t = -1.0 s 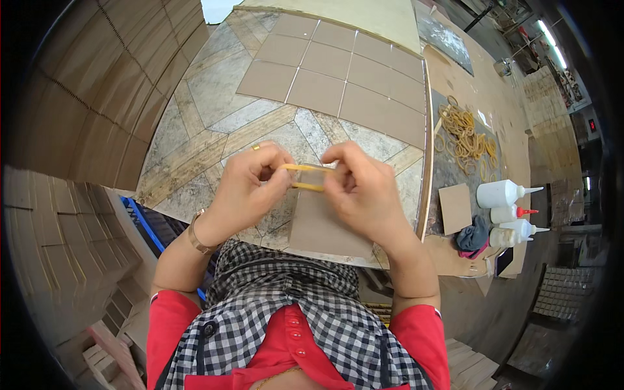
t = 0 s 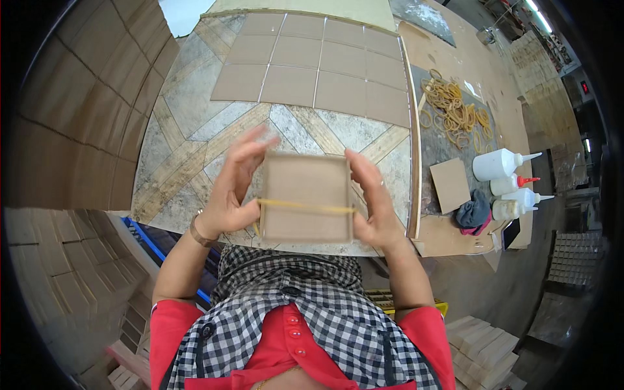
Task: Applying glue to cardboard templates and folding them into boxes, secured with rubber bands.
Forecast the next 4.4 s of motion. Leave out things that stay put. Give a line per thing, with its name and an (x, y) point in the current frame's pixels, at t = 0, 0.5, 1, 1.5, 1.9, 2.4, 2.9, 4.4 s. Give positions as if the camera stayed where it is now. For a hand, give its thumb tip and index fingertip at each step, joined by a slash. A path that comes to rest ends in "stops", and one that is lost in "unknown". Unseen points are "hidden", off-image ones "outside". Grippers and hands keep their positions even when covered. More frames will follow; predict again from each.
open brown cardboard box: (306, 197) (304, 210) (330, 207) (314, 174) (315, 168) (276, 202) (286, 196) (302, 195)
yellow rubber band: (306, 207) (253, 209) hidden hidden hidden hidden hidden hidden
grey and pink cloth: (474, 214) (474, 214) (473, 214) (344, 203) (440, 231) (473, 214) stops
left hand: (264, 201)/(265, 145) (263, 189)/(273, 163) (291, 237)/(278, 211) (318, 167)/(304, 160) (258, 126)/(279, 126) (237, 209)/(236, 183) (237, 182)/(230, 153) (254, 224)/(258, 154)
right hand: (359, 206)/(354, 158) (344, 186)/(337, 171) (475, 209)/(486, 207) (333, 243)/(333, 219) (449, 240)/(463, 231) (471, 155)/(469, 152) (468, 136)/(470, 137) (363, 218)/(357, 154)

